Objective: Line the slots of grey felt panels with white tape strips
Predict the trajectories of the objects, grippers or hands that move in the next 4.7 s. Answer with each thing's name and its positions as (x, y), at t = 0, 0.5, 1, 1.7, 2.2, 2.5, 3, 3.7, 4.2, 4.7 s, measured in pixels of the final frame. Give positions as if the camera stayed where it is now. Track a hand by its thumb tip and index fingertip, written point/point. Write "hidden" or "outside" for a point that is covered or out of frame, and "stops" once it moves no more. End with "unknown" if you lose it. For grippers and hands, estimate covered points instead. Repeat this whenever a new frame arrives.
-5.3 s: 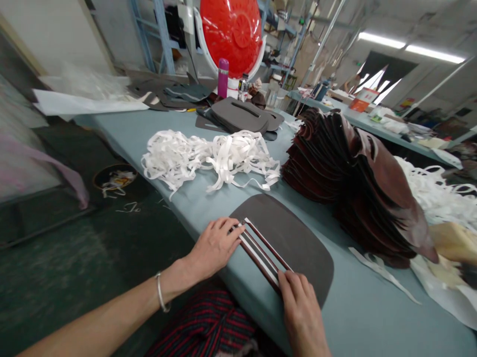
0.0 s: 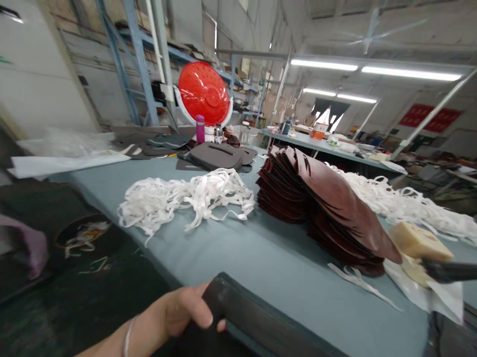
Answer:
grey slotted felt panel: (257, 339) (249, 304) (251, 353) stops
white tape strip: hidden hidden (244, 232) (232, 266) (260, 267) (292, 276) (259, 326) (270, 297) (273, 296) (272, 294)
left hand: (212, 321)/(225, 320) (227, 280)/(232, 268) (231, 227)/(234, 228) (237, 247)/(238, 249) (247, 254)/(250, 252) (233, 267)/(237, 269) (242, 301)/(235, 304) (233, 268)/(228, 274) stops

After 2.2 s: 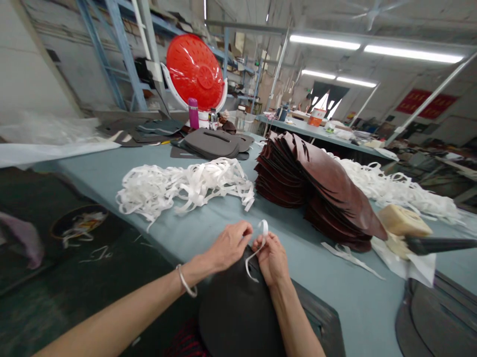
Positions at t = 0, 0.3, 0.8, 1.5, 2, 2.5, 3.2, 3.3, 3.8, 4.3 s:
grey slotted felt panel: (257, 319) (257, 319) (257, 319) (257, 319) (257, 319) (257, 319) (257, 319) (257, 319) (257, 319) (232, 286)
white tape strip: (260, 246) (289, 252) (259, 295) (268, 273) (269, 273) (265, 273) (266, 272) (267, 272) (257, 257) (257, 257)
left hand: (248, 235)/(250, 234) (234, 247)/(239, 249) (245, 276)/(239, 278) (234, 248)/(229, 254) (233, 247)/(228, 254) (234, 249)/(226, 254) (232, 245)/(229, 244) (234, 248)/(234, 246) (234, 256)/(240, 248) (226, 237)/(235, 234)
right hand: (267, 233)/(267, 236) (284, 240)/(283, 242) (280, 299)/(278, 314) (308, 296)/(310, 309) (312, 289)/(313, 303) (316, 294)/(314, 303) (320, 302)/(318, 296) (317, 299)/(311, 291) (266, 260)/(272, 263) (242, 241)/(237, 243)

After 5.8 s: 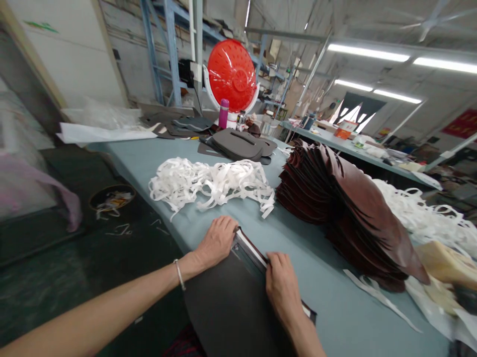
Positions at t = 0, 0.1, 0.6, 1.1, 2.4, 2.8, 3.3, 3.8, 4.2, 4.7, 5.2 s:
white tape strip: hidden hidden hidden hidden (232, 250) (283, 297) (292, 294) (274, 289) (269, 279) (269, 276) (276, 280)
left hand: (233, 233)/(240, 230) (233, 235)/(244, 229) (238, 238)/(249, 240) (220, 226)/(232, 225) (215, 217)/(218, 208) (250, 271)/(244, 285) (247, 263)/(247, 266) (238, 258)/(234, 260) (232, 249)/(231, 253) (232, 248)/(231, 251) (236, 275)/(246, 261)
right hand: (275, 266)/(267, 258) (264, 257)/(257, 247) (287, 301)/(279, 286) unknown

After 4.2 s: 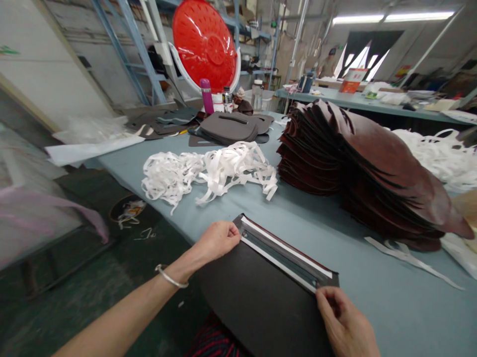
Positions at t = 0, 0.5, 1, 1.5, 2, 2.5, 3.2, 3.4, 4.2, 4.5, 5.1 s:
grey slotted felt panel: (266, 295) (266, 295) (266, 295) (266, 295) (266, 295) (263, 286) (257, 272) (261, 272) (264, 274) (264, 274) (267, 281)
left hand: (236, 238)/(237, 241) (237, 237)/(237, 240) (244, 263)/(253, 247) (263, 283)/(266, 256) (279, 299)/(290, 270) (237, 238)/(235, 216) (237, 224)/(231, 208) (243, 221)/(238, 218) (244, 233)/(246, 227) (245, 236)/(257, 230) (247, 236)/(257, 233)
right hand: (318, 292)/(317, 300) (318, 289)/(318, 300) (325, 294)/(323, 304) (324, 295)/(323, 302) (318, 296)/(306, 278) (284, 262)/(281, 260) (283, 262)/(291, 269) (275, 256)/(276, 253) (263, 234)/(258, 232) (262, 241)/(255, 237) (319, 301)/(309, 295)

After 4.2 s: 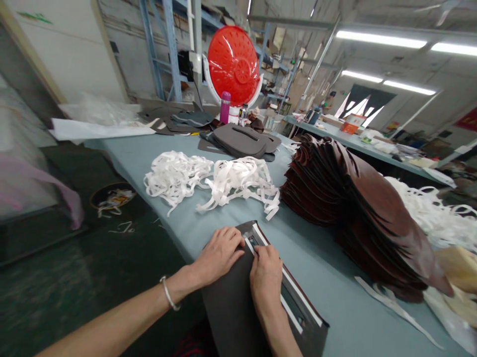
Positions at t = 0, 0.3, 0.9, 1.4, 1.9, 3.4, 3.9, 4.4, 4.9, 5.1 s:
left hand: (242, 251)/(245, 245) (242, 254)/(255, 249) (244, 255)/(254, 253) (246, 268)/(263, 266) (258, 289)/(273, 283) (273, 318)/(287, 310) (275, 320)/(287, 309) (276, 317)/(289, 308) (280, 321)/(291, 310) (272, 315)/(287, 308)
right hand: (260, 255)/(254, 252) (258, 263)/(251, 256) (310, 341)/(300, 333) (285, 305)/(275, 291) (289, 321)/(280, 302) (309, 342)/(305, 339) (297, 315)/(303, 321) (298, 309)/(301, 317) (293, 296)/(296, 307) (291, 293)/(294, 302)

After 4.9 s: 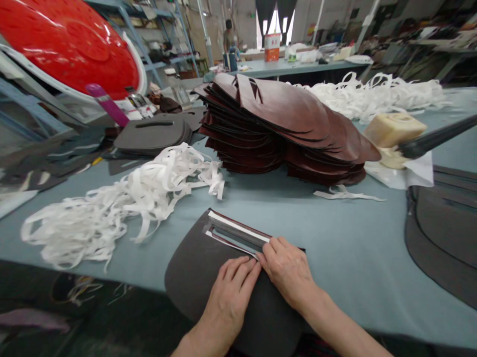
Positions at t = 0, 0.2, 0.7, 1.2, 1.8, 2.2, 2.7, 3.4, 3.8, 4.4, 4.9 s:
white tape strip: (243, 251) (243, 251) (243, 251) (243, 251) (243, 251) (243, 251) (242, 250) (77, 192) (253, 280) (252, 289) (247, 264)
left hand: (251, 284)/(261, 265) (246, 283)/(258, 266) (228, 277)/(244, 256) (229, 277)/(244, 256) (227, 279)/(240, 256) (226, 275)/(239, 257) (246, 258)/(249, 258) (109, 201)/(105, 203) (240, 286)/(251, 278) (219, 290)/(218, 301) (204, 257)/(203, 260)
right hand: (262, 251)/(267, 257) (259, 249)/(266, 254) (258, 252)/(264, 255) (250, 248)/(259, 252) (240, 243)/(243, 247) (257, 242)/(258, 249) (288, 282)/(288, 281) (293, 280)/(293, 282) (271, 263)/(252, 283) (275, 303)/(280, 317) (277, 280)/(287, 289)

